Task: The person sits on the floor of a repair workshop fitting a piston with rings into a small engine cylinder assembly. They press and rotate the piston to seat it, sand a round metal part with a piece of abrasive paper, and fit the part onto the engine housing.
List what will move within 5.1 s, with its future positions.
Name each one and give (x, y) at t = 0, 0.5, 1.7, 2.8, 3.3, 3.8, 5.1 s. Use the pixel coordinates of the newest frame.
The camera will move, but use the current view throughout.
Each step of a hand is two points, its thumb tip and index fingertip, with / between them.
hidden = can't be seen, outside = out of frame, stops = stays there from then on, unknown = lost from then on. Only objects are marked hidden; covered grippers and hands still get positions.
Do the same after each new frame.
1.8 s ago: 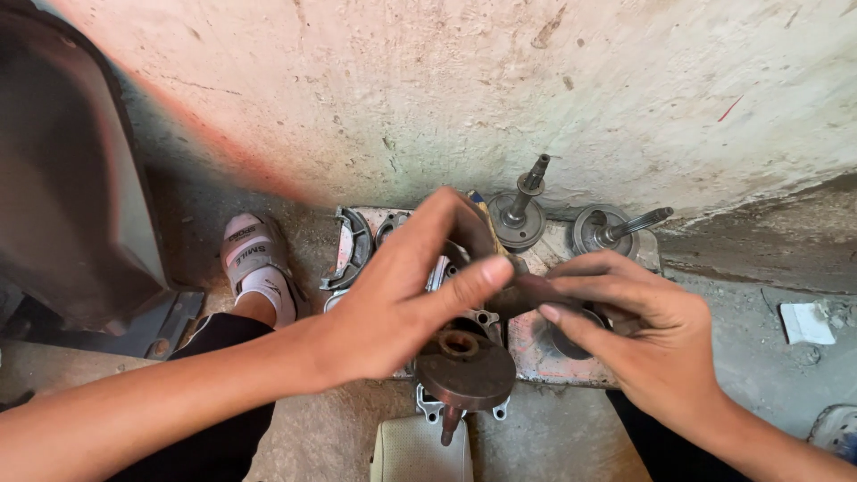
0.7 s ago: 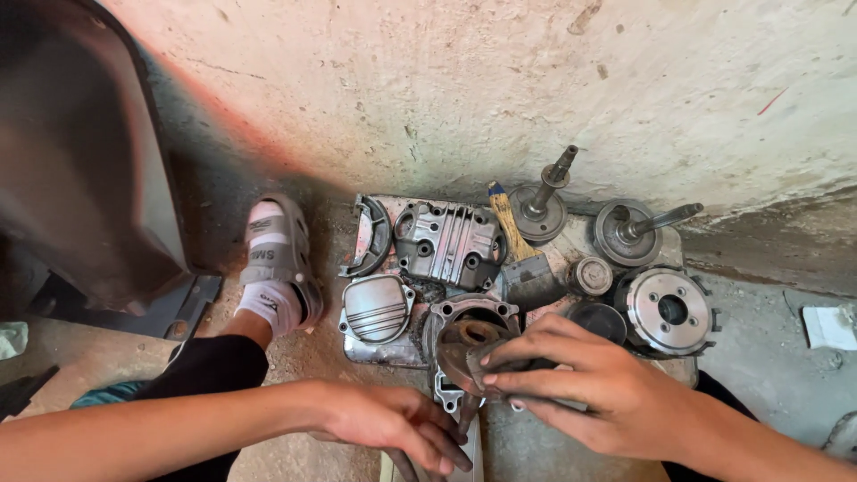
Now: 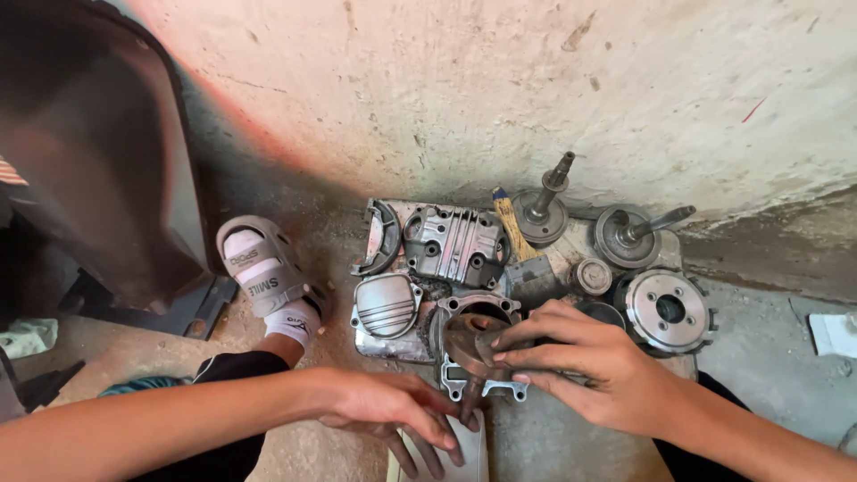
steel crankshaft half with round web: (477, 356) (486, 337) (500, 346) (486, 334) (491, 331) (483, 331) (494, 325)
dark piece of abrasive paper: (516, 353) (540, 339) (554, 352) (524, 351) (523, 374) (520, 346) (514, 356)
left hand: (446, 442)/(476, 432) (447, 404)/(418, 423) (475, 353)/(479, 320) (456, 333)/(448, 307) (454, 334)/(447, 311) (449, 334)/(442, 307) (450, 333)/(449, 310)
right hand: (526, 382)/(508, 362) (534, 353)/(522, 331) (539, 380)/(537, 352) (521, 399)/(501, 358) (523, 410)/(496, 365) (522, 387)/(498, 349) (529, 430)/(495, 361)

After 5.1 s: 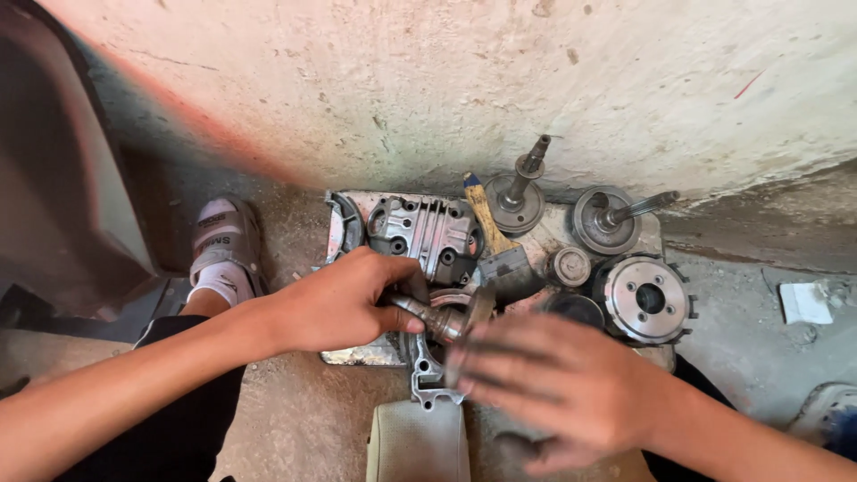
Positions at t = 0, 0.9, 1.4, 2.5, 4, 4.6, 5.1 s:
dark piece of abrasive paper: (489, 356) (485, 358) (494, 336) (491, 300) (502, 315) (495, 301) (492, 296)
left hand: (420, 331)/(418, 305) (417, 330)/(412, 306) (418, 332)/(412, 306) (420, 332)/(419, 311) (432, 341)/(412, 319) stops
right hand: (508, 434)/(467, 365) (503, 425)/(466, 378) (501, 401)/(471, 350) (496, 373)/(479, 299) (521, 384)/(502, 326) (508, 357)/(484, 314) (507, 360)/(482, 308)

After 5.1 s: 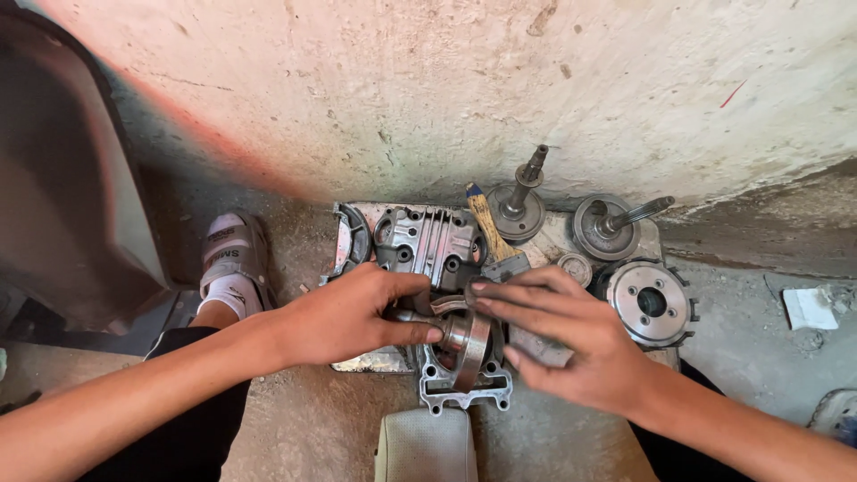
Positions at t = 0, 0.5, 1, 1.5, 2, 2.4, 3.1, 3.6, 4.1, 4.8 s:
dark piece of abrasive paper: (490, 297) (494, 322) (492, 319) (499, 349) (505, 335) (497, 350) (505, 304) (498, 324) (510, 327) (501, 301)
right hand: (504, 358)/(480, 308) (496, 384)/(469, 338) (487, 389)/(465, 331) (510, 405)/(479, 363) (511, 393)/(481, 337) (514, 404)/(483, 348) (495, 368)/(487, 289) (510, 400)/(484, 328) (529, 407)/(497, 342) (520, 379)/(490, 310)

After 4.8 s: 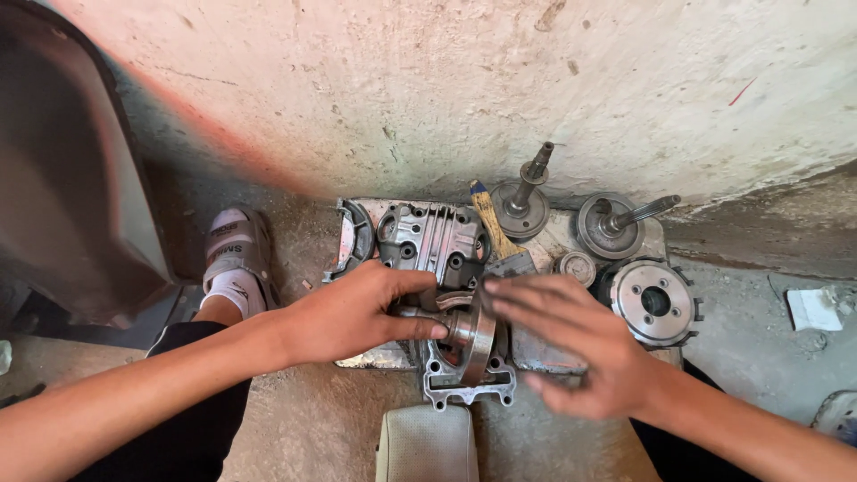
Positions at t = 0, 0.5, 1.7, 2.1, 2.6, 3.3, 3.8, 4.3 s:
dark piece of abrasive paper: (509, 297) (508, 315) (499, 336) (492, 337) (496, 343) (509, 338) (512, 327) (493, 337)
right hand: (527, 377)/(498, 307) (515, 374)/(484, 328) (525, 360)/(491, 338) (519, 365)/(485, 348) (524, 375)/(488, 361) (522, 376)/(490, 365) (535, 370)/(496, 355) (519, 376)/(485, 350)

